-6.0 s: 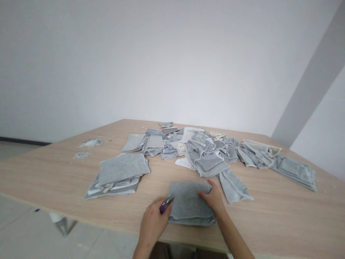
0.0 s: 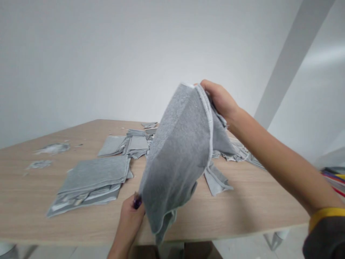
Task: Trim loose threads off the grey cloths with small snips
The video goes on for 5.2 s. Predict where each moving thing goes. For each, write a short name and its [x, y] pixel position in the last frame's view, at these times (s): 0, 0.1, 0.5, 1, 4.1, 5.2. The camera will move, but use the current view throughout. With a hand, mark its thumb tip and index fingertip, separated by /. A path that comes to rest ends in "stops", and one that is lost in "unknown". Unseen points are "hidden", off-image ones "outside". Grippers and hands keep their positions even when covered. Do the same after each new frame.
purple thread snips: [137, 202] [122, 206] [76, 203] [74, 191] [167, 230] [57, 203]
grey cloth with white underside: [172, 155] [166, 163] [136, 174] [92, 202] [173, 218] [121, 189]
grey white-edged cloth bundle: [211, 137] [205, 151] [200, 163] [203, 176] [203, 182] [203, 182]
left hand: [147, 195]/[144, 202] [140, 195]/[138, 197] [98, 189]/[94, 194] [89, 184]/[90, 181] [170, 231]/[172, 213] [92, 183]/[88, 187]
right hand: [194, 81]/[199, 99] [200, 94]/[205, 105] [202, 139]/[194, 140] [205, 154]/[197, 155] [180, 210]/[181, 204] [131, 157]/[126, 155]

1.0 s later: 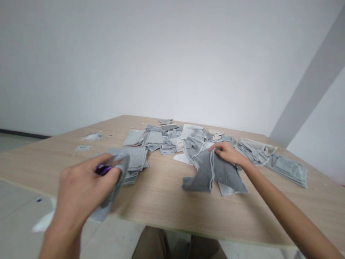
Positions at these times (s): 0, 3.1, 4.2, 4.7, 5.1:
purple thread snips: [105, 170] [175, 218] [93, 177] [102, 154] [117, 162]
grey cloth with white underside: [116, 180] [179, 208] [139, 176] [121, 161] [125, 160]
left hand: [114, 166]/[116, 164] [178, 219]/[180, 204] [117, 166]/[114, 169] [105, 154]/[98, 149] [123, 161]/[120, 163]
right hand: [217, 153]/[208, 153] [188, 202]/[189, 198] [147, 148]/[143, 146] [133, 145]/[132, 140] [131, 159]/[130, 161]

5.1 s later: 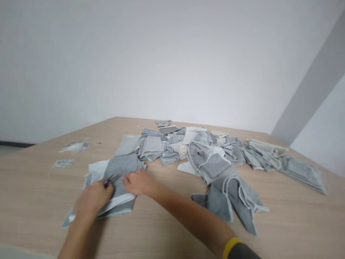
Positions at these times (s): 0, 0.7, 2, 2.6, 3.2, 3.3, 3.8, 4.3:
purple thread snips: [110, 181] [179, 208] [237, 212] [207, 213] [240, 230] [246, 237] [255, 243] [248, 231]
grey white-edged cloth bundle: [231, 199] [226, 200] [263, 233] [233, 238] outside outside [214, 214] [227, 248]
left hand: [117, 180]/[114, 181] [180, 206]/[181, 194] [245, 206]/[231, 186] [220, 215]/[218, 218] [228, 227]/[226, 220] [231, 235]/[230, 228] [244, 242]/[242, 219] [251, 238]/[244, 214]
right hand: [127, 177]/[127, 179] [245, 192]/[229, 178] [245, 196]/[241, 196] [252, 238]/[245, 224] [232, 218]/[220, 215] [231, 221]/[219, 218] unknown

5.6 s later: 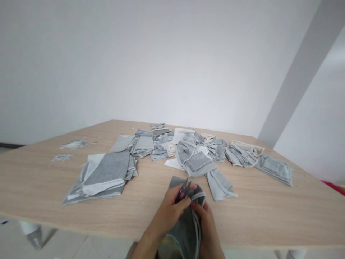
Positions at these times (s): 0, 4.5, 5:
purple thread snips: [183, 191] hidden [159, 203]
grey white-edged cloth bundle: [187, 219] [106, 173] [106, 173]
right hand: [190, 202]/[191, 193] [203, 180]/[201, 176] [203, 156]/[203, 157]

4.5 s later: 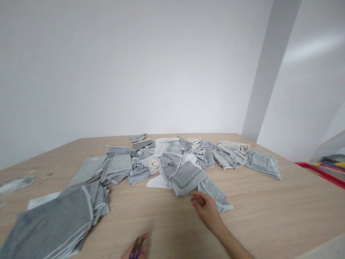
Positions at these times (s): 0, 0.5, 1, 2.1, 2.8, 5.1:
purple thread snips: hidden [137, 254] [137, 256] [139, 256] [137, 258] [149, 244]
folded grey white-edged cloth: [186, 175] [183, 174] [183, 173] [206, 230] [205, 257] outside
right hand: [194, 201]/[191, 195] [191, 167]/[191, 168] [189, 163]/[190, 163] [207, 213]/[201, 203] [199, 228]/[197, 223] [186, 246]/[180, 250]

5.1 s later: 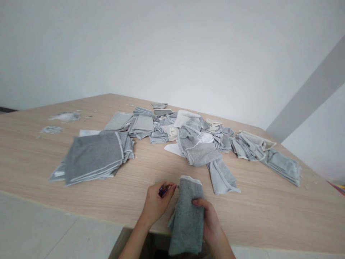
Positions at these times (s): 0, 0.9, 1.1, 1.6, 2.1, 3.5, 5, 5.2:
purple thread snips: [164, 190] [164, 185] [161, 184] [146, 183] [152, 167] [179, 190] stops
folded grey white-edged cloth: [188, 216] [192, 214] [192, 217] [193, 217] [194, 217] [199, 217] stops
left hand: [175, 186]/[176, 189] [172, 184]/[172, 187] [170, 183]/[170, 184] [157, 180]/[155, 180] [155, 170]/[152, 176] [187, 190]/[190, 184] [186, 190]/[186, 196] [186, 190]/[185, 196]
right hand: [194, 203]/[188, 203] [195, 189]/[202, 174] [177, 195]/[184, 174] [193, 188]/[188, 180] [188, 188]/[187, 182] [193, 187]/[192, 183] stops

